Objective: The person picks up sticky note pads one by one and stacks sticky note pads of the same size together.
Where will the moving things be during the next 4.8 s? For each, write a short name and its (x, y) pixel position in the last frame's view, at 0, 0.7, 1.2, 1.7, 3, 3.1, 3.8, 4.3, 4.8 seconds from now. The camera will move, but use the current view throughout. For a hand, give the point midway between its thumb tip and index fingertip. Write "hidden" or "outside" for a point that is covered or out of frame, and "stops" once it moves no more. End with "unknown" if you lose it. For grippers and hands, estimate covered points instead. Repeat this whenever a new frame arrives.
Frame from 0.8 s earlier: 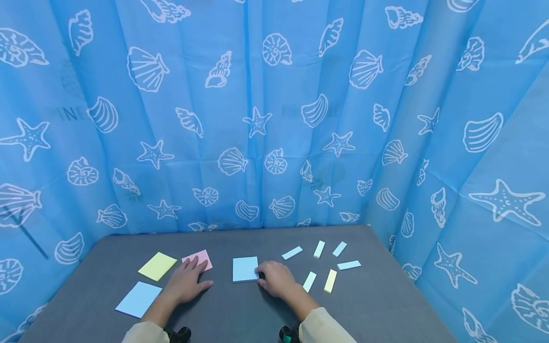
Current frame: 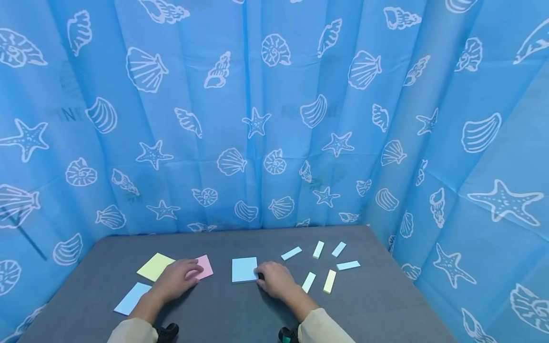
pink square sticky note pad: (199, 268) (198, 270) (198, 270) (197, 271) (207, 265) (211, 266) (232, 272) (237, 269) (244, 269)
left hand: (207, 275) (204, 269) (203, 266) (197, 271) (201, 262) (207, 263) (229, 265) (239, 274) (245, 276)

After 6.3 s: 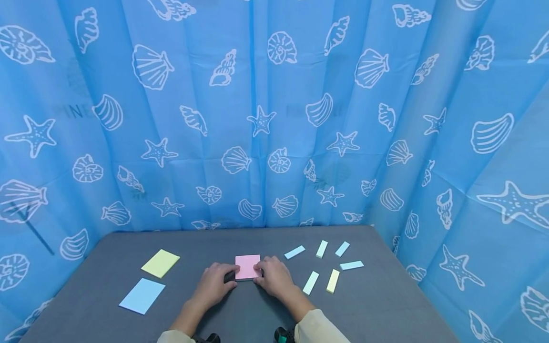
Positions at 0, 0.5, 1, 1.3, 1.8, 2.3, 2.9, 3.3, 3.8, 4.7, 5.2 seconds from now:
yellow square sticky note pad: (160, 263) (160, 263) (160, 263) (163, 262) (163, 262) (164, 262) (163, 262) (164, 263) (163, 262) (167, 258) (170, 257)
left hand: (244, 276) (223, 271) (194, 268) (177, 268) (172, 268) (168, 265) (171, 264) (164, 264) (160, 266) (160, 258) (162, 255)

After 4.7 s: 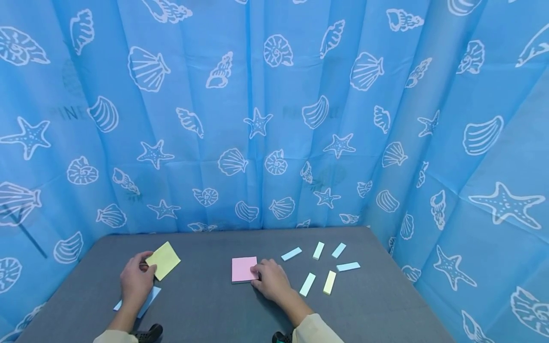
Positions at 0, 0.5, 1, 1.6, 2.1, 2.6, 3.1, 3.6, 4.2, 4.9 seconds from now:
yellow square sticky note pad: (163, 260) (166, 259) (173, 259) (196, 266) (215, 270) (233, 270) (239, 269) (241, 270) stops
left hand: (156, 261) (158, 258) (163, 257) (187, 262) (207, 263) (226, 261) (234, 262) (243, 277) (243, 278) (242, 281)

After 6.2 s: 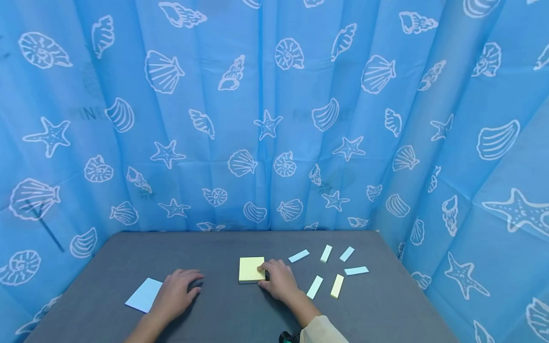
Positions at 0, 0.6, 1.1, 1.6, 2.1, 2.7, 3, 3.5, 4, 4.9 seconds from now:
blue square sticky note pad: (147, 295) (147, 295) (153, 293) (160, 283) (162, 283) (162, 282) (162, 283) (161, 283) (165, 278) (189, 264)
left hand: (208, 283) (180, 291) (166, 297) (173, 288) (172, 280) (169, 275) (171, 276) (160, 290) (162, 280) (179, 258)

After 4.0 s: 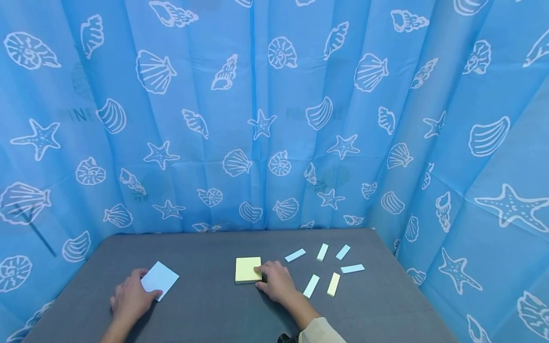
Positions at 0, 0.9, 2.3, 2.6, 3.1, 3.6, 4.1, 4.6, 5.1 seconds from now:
blue square sticky note pad: (160, 280) (184, 266) (233, 269) (238, 268) (243, 269) (246, 270) stops
left hand: (157, 283) (174, 259) (230, 265) (239, 272) (243, 274) (246, 274) stops

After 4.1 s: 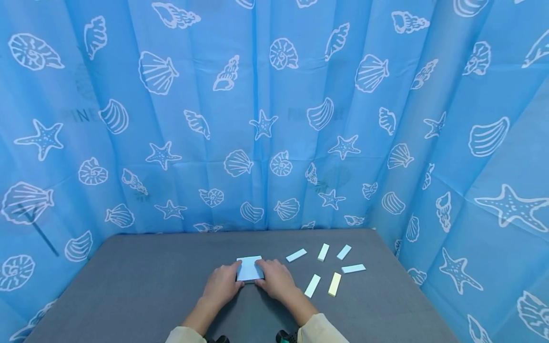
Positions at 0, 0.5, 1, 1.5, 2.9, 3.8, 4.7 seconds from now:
blue square sticky note pad: (250, 269) (250, 268) (250, 268) (249, 264) (250, 250) stops
left hand: (248, 274) (247, 276) (247, 278) (246, 273) (250, 261) (252, 265) (251, 266)
right hand: (261, 272) (261, 274) (262, 275) (263, 270) (262, 255) (292, 258) (296, 260)

